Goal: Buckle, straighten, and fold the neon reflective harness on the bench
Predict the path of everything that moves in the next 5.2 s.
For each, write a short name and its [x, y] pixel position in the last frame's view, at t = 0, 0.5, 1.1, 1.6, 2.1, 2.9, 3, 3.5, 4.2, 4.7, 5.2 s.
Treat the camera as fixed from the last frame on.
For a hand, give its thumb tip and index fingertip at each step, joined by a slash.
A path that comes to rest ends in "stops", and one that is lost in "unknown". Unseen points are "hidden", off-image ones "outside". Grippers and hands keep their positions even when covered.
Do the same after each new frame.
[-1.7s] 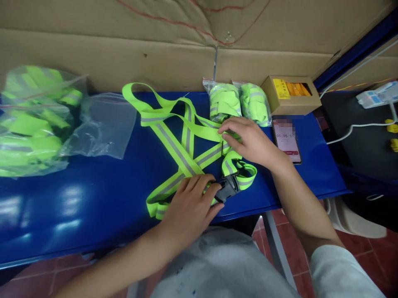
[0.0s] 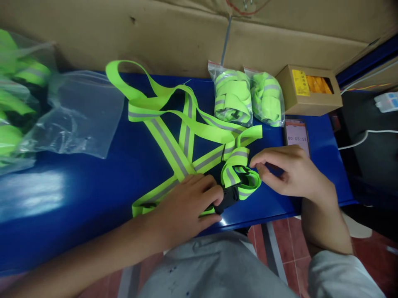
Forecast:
neon reflective harness: [190, 145] [190, 145] [190, 145] [190, 145] [189, 145] [191, 146] [190, 145] [193, 157] [199, 164] [197, 158] [197, 166]
left hand: [214, 215]/[213, 207] [216, 219]/[217, 208] [215, 218]/[218, 208] [216, 218]/[217, 207] [217, 219]/[218, 208] [217, 223]/[221, 211] [217, 223]/[222, 210] [196, 242]/[201, 218] [189, 113]/[183, 98] [174, 70]/[166, 58] [172, 74]/[169, 83]
right hand: [261, 167]/[254, 170] [254, 174]/[256, 179] [251, 176]/[259, 180] [253, 179]/[254, 181] [255, 178]/[250, 179] [258, 179]/[257, 179] [260, 177]/[258, 175] [225, 229]/[213, 204] [215, 243]/[205, 224] [214, 240]/[198, 231] [214, 263]/[204, 235]

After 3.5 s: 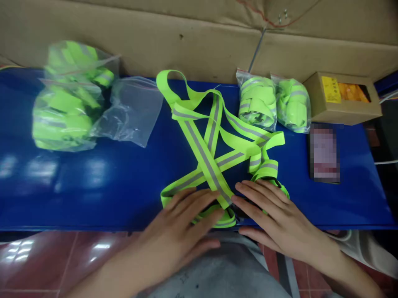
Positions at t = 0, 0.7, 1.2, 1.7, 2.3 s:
neon reflective harness: [216, 153] [220, 161] [219, 155] [219, 163] [228, 179]
left hand: [215, 231]/[221, 211] [214, 114]/[211, 100] [205, 76]/[199, 66] [205, 79]/[199, 87] [225, 98]/[228, 100]
right hand: [242, 226]/[232, 200] [231, 239]/[222, 218] [229, 236]/[214, 224] [228, 257]/[221, 229] [240, 289]/[236, 280]

